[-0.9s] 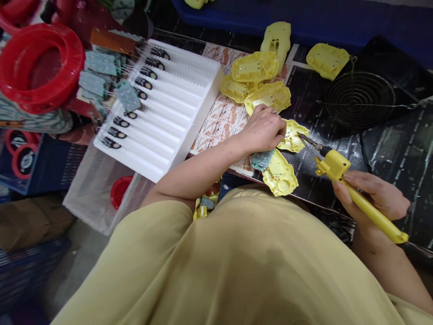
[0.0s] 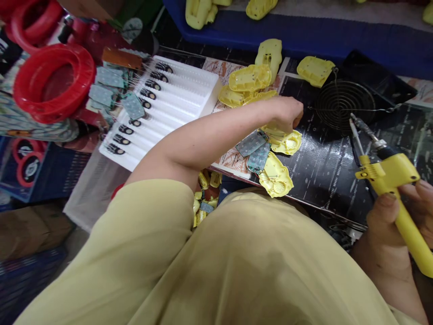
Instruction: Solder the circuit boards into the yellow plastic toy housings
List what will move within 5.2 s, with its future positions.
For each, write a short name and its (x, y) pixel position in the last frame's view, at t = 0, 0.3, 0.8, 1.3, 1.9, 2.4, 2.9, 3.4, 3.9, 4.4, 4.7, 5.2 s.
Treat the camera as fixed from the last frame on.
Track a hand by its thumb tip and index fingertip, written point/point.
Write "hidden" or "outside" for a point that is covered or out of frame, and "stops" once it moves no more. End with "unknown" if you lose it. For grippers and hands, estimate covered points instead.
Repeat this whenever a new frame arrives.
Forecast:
yellow soldering gun: (396, 188) (401, 187) (402, 186) (398, 184) (386, 185) (384, 187) (382, 187) (382, 186) (384, 186) (391, 192) (376, 188) (308, 120)
green circuit board: (258, 158) (258, 158) (258, 158) (258, 158) (258, 158) (258, 158) (258, 158) (258, 158) (258, 158) (258, 158) (253, 171) (254, 175)
green circuit board: (250, 144) (250, 144) (250, 144) (250, 144) (250, 144) (250, 144) (250, 144) (250, 144) (250, 144) (258, 143) (251, 154) (255, 158)
left hand: (283, 130)/(290, 132) (281, 131)/(287, 136) (283, 131)/(294, 135) (289, 115)/(298, 120) (279, 126)/(286, 127) (281, 130)/(282, 133) (287, 124)/(290, 126) (282, 132)/(291, 130) (286, 129)/(286, 134) (263, 153)/(276, 139) (243, 181)/(263, 155) (245, 188)/(268, 162)
right hand: (365, 196)/(414, 188) (378, 201)/outside (381, 207)/outside (385, 210)/(430, 188) (360, 190)/(403, 182) (364, 190)/(404, 182) (363, 188)/(405, 180) (367, 187)/(409, 180) (366, 189)/(404, 181) (364, 218)/(405, 185) (353, 192)/(391, 179) (287, 139)/(287, 131)

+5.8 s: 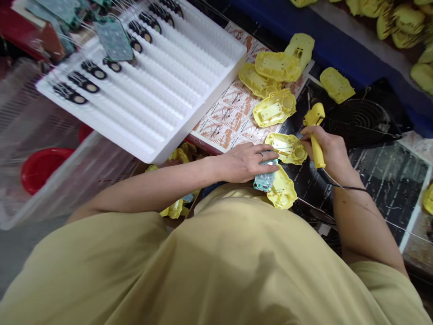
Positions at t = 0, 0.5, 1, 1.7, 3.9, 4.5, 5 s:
yellow soldering gun: (315, 130) (317, 132) (314, 129) (316, 129) (342, 170) (347, 170) (320, 164)
yellow plastic housing: (281, 189) (268, 185) (269, 188) (268, 188) hidden hidden hidden
yellow plastic housing: (286, 148) (290, 151) (292, 151) (295, 150) hidden hidden hidden
yellow plastic housing: (274, 107) (274, 107) (274, 107) (274, 107) (274, 107) (289, 149) (290, 161)
yellow plastic housing: (258, 80) (258, 80) (258, 80) (258, 80) (258, 80) (258, 80) (282, 137)
yellow plastic housing: (277, 66) (277, 66) (277, 66) (277, 66) (277, 66) (277, 66) (293, 114)
green circuit board: (265, 179) (273, 173) (276, 176) (278, 176) hidden hidden hidden
green circuit board: (269, 163) (279, 160) (283, 158) (285, 157) hidden hidden hidden
left hand: (258, 168)/(276, 169) (271, 162)/(281, 166) (279, 167)/(287, 169) (281, 165)/(287, 169) (201, 191)/(206, 187) (278, 156)/(291, 139) (287, 129)/(289, 108)
right hand: (301, 141)/(297, 135) (302, 147)/(298, 138) (305, 145)/(297, 135) (306, 145)/(299, 135) (311, 179)/(305, 162) (310, 178)/(313, 171) (293, 174)/(299, 168)

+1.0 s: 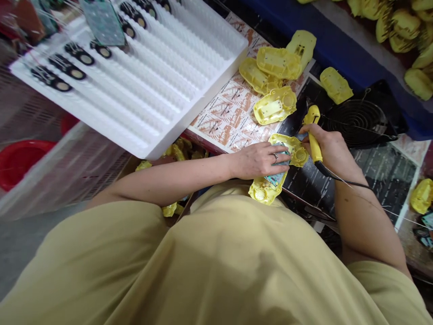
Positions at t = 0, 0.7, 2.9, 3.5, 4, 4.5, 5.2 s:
yellow soldering gun: (313, 129) (314, 129) (338, 170) (343, 170) (318, 163) (315, 168) (324, 160)
yellow plastic housing: (275, 105) (275, 105) (275, 105) (288, 148) (290, 160) (289, 173) (284, 172)
yellow plastic housing: (258, 77) (258, 77) (258, 77) (258, 77) (282, 136) (285, 146) (289, 140)
yellow plastic housing: (279, 62) (279, 62) (279, 62) (279, 62) (292, 113) (279, 107) (282, 109)
left hand: (278, 166)/(285, 168) (279, 164)/(285, 168) (197, 190)/(202, 185) (277, 155)/(289, 138) (285, 128)/(287, 107) (276, 141)/(283, 122) (220, 74)/(224, 67)
right hand: (303, 145)/(296, 134) (304, 145)/(297, 135) (307, 178)/(302, 162) (307, 177)/(310, 171) (291, 173)/(297, 167) (289, 184)/(295, 174) (294, 173)/(303, 158)

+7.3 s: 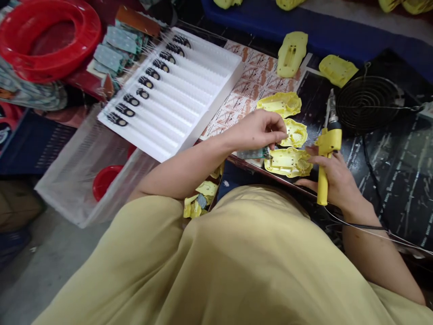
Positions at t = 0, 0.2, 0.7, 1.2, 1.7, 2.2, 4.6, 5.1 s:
yellow soldering gun: (327, 150) (320, 152) (371, 188) (334, 207) (327, 203) (340, 200) (323, 121) (314, 124)
green circuit board: (252, 153) (256, 158) (245, 143) (246, 141) (246, 140) (246, 140) (253, 149) (253, 149)
green circuit board: hidden hidden hidden hidden hidden hidden (103, 75) (183, 87)
left hand: (291, 139)/(285, 139) (281, 147)/(283, 149) (282, 152)/(280, 155) (276, 153)/(277, 158) (276, 153)/(277, 158) (276, 153)/(276, 158) (100, 59)/(99, 59) (139, 22)/(129, 28)
right hand: (293, 177)/(302, 161) (290, 174)/(297, 161) (346, 202)/(360, 179) (320, 204)/(326, 198) (317, 205)/(319, 206) (331, 201)/(342, 193) (302, 138)/(300, 130) (300, 138)/(298, 136)

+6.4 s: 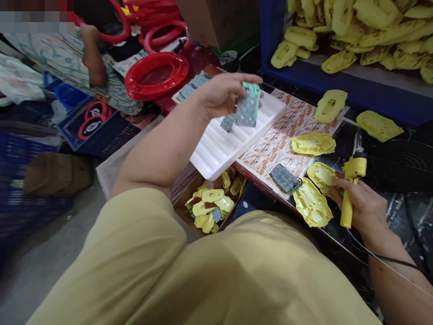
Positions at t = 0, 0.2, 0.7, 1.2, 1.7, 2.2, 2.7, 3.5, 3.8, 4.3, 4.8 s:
yellow soldering gun: (352, 178) (352, 177) (373, 174) (375, 173) (372, 179) (382, 182) (373, 181) (416, 178) (422, 204) (409, 256) (383, 241)
yellow plastic housing: (325, 178) (323, 178) (331, 180) (334, 184) stops
green circuit board: (248, 105) (268, 145) (299, 176) (312, 179) (314, 184) (318, 182) (316, 183) hidden hidden (304, 179) (301, 177)
left hand: (251, 95)/(263, 86) (294, 129)/(290, 134) (327, 138)/(330, 155) (315, 179)/(317, 167) (314, 167)/(307, 169) (334, 164)/(323, 158) (368, 173)/(337, 168) (373, 193)/(341, 181) (328, 177)/(330, 179) (319, 177)/(322, 180) (318, 178)/(322, 180)
right hand: (330, 185)/(330, 183) (327, 185)/(329, 181) (332, 187)/(342, 182) (332, 179)/(343, 179) (333, 182)/(344, 182) (339, 184)/(350, 184) (331, 184)/(341, 185) (356, 179)/(376, 182) (369, 207)/(369, 201) (379, 247)/outside (360, 237)/(375, 245)

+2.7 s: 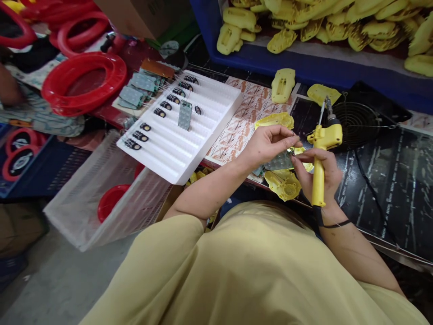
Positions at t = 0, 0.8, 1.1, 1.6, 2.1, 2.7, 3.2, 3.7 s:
yellow soldering gun: (323, 146) (351, 134) (359, 155) (359, 201) (342, 196) (348, 194) (334, 170) (347, 187)
green circuit board: (278, 161) hidden hidden (275, 161) (272, 159) (270, 159) (260, 142) (259, 139)
left hand: (312, 139)/(294, 142) (321, 156)/(299, 153) (292, 153)/(293, 154) (286, 155)/(290, 158) stops
right hand: (291, 159)/(300, 157) (309, 148)/(324, 147) (323, 170)/(323, 165) (340, 202)/(372, 191) (326, 198)/(337, 202) (342, 196)/(344, 200) (314, 180)/(310, 176) (321, 198)/(321, 186)

